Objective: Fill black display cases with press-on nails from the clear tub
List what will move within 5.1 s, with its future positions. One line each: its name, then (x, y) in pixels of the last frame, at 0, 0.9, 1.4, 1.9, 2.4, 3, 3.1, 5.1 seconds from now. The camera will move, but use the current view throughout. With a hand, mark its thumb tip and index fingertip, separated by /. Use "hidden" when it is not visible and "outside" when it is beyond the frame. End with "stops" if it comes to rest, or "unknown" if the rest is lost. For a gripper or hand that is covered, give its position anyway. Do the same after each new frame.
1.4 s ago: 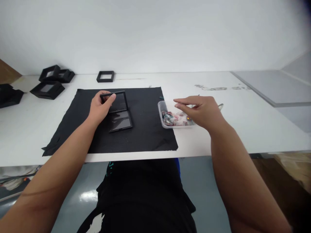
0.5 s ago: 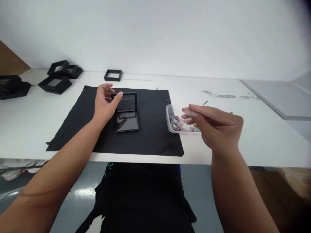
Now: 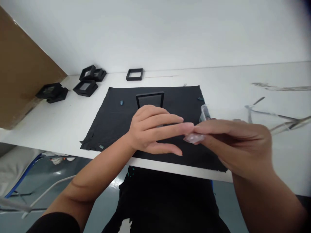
translucent pale pink press-on nail: (192, 138) (192, 135) (187, 140) (184, 139) (183, 145) (182, 143) (183, 142) hidden
clear glittery press-on nail: (197, 138) (196, 134) (192, 137) (188, 138) (189, 143) (189, 142) (190, 141) (194, 137)
right hand: (193, 136)/(196, 131) (194, 136)/(198, 127) (193, 138)/(196, 132) (189, 135)/(192, 135) (190, 139)/(194, 138) (189, 141)/(193, 140) (189, 140)/(195, 138) (195, 133)/(202, 132)

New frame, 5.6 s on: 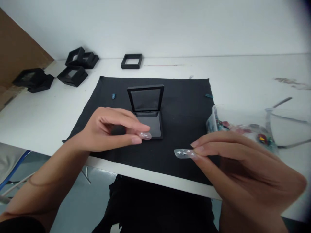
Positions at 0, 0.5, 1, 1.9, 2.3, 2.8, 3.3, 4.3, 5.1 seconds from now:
translucent pale pink press-on nail: (145, 136) (139, 121) (139, 117) hidden hidden hidden hidden hidden hidden
clear glittery press-on nail: (184, 153) (182, 151) (200, 159) (220, 128) hidden hidden hidden hidden hidden
dark pink press-on nail: hidden hidden hidden hidden (269, 110) (259, 138) (175, 140) (153, 119) (148, 117)
left hand: (141, 142)/(153, 130) (136, 124)/(143, 121) (132, 119)/(143, 122) (162, 126)/(173, 132) (167, 132)/(179, 140) (175, 140)/(190, 132) (179, 154)/(190, 137) (156, 130)/(163, 114) (151, 124)/(152, 114)
right hand: (193, 153)/(199, 154) (190, 151)/(194, 152) (215, 153)/(225, 160) (229, 124)/(222, 125) (273, 108)/(269, 109) (262, 126)/(253, 135) (175, 142)/(175, 144) (190, 114)/(184, 105) (189, 124)/(184, 119)

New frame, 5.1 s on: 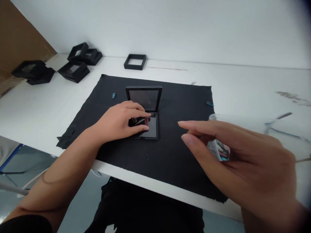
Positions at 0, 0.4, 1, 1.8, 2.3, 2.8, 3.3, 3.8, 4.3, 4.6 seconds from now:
dark pink press-on nail: (147, 120) (146, 122) (146, 123) (146, 126) (146, 127) (144, 129) (141, 124) stops
left hand: (148, 128)/(150, 117) (145, 122)/(147, 121) (148, 123)/(148, 123) (143, 125)/(144, 125) (144, 126)/(147, 127) (140, 128)/(145, 129) (142, 122)/(140, 115) (136, 120)/(136, 113) (135, 121)/(137, 117) (136, 120)/(138, 113)
right hand: (186, 133)/(182, 127) (184, 136)/(178, 130) (185, 140)/(178, 133) (185, 139)/(176, 133) (184, 139)/(178, 133) (182, 138)/(175, 134) (183, 140)/(177, 135) (153, 145)/(156, 135) (140, 129)/(143, 126) (138, 127)/(143, 124)

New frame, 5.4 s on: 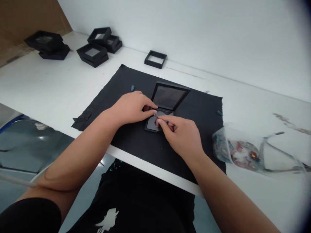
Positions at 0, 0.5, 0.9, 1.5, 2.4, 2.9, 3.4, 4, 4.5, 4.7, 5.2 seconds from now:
dark pink press-on nail: (157, 122) (158, 119) (163, 116) (163, 115) (166, 114) hidden hidden hidden hidden (163, 114) (163, 114)
pink press-on nail with gem: hidden hidden hidden hidden hidden hidden hidden (239, 145) outside (250, 148) (165, 118)
left hand: (155, 112)/(156, 109) (152, 111)/(156, 108) (151, 112)/(157, 112) (158, 116)/(161, 108) (158, 108)/(158, 101) (172, 119)/(204, 121) (172, 118)/(193, 120) (174, 123)/(184, 125) (173, 117)/(178, 118) (171, 100)/(169, 104) (160, 88)/(158, 93)
right hand: (160, 121)/(156, 121) (158, 122)/(157, 118) (162, 117)/(164, 115) (161, 118)/(164, 113) (162, 118)/(162, 110) outside (264, 154)/(244, 149) (247, 147)/(242, 150) outside (249, 148)/(245, 154) (163, 118)/(167, 121)

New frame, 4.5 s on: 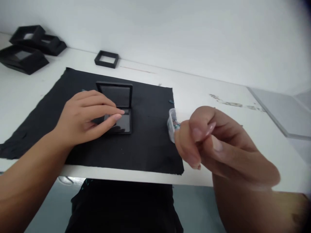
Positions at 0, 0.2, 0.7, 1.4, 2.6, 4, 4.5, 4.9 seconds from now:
pink press-on nail with gem: (210, 129) (143, 136) (114, 119) (126, 114) (128, 115) (123, 112) stops
left hand: (118, 117)/(123, 117) (106, 101)/(109, 105) (94, 90)/(99, 95) (101, 95)/(104, 94) (109, 102)/(111, 101) (111, 103)/(111, 107) (115, 115)/(115, 108) (115, 117)/(115, 109)
right hand: (203, 138)/(201, 142) (143, 135)/(147, 141) (112, 120)/(119, 122) (126, 113)/(131, 120) (128, 114)/(131, 121) (125, 115)/(124, 109) (122, 115)/(124, 112) (121, 116)/(124, 112)

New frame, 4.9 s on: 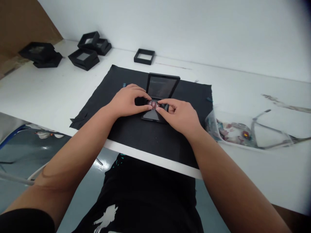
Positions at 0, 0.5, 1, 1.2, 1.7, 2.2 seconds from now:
left hand: (151, 108)/(151, 101) (151, 93)/(152, 88) (232, 116)/(224, 115) (248, 132)/(240, 130) (227, 127)/(230, 129) (223, 123)/(235, 126)
right hand: (157, 108)/(158, 104) (164, 115)/(162, 106) (301, 106)/(310, 96) (269, 113)/(271, 110) (280, 115)/(276, 118) (274, 116)/(269, 117)

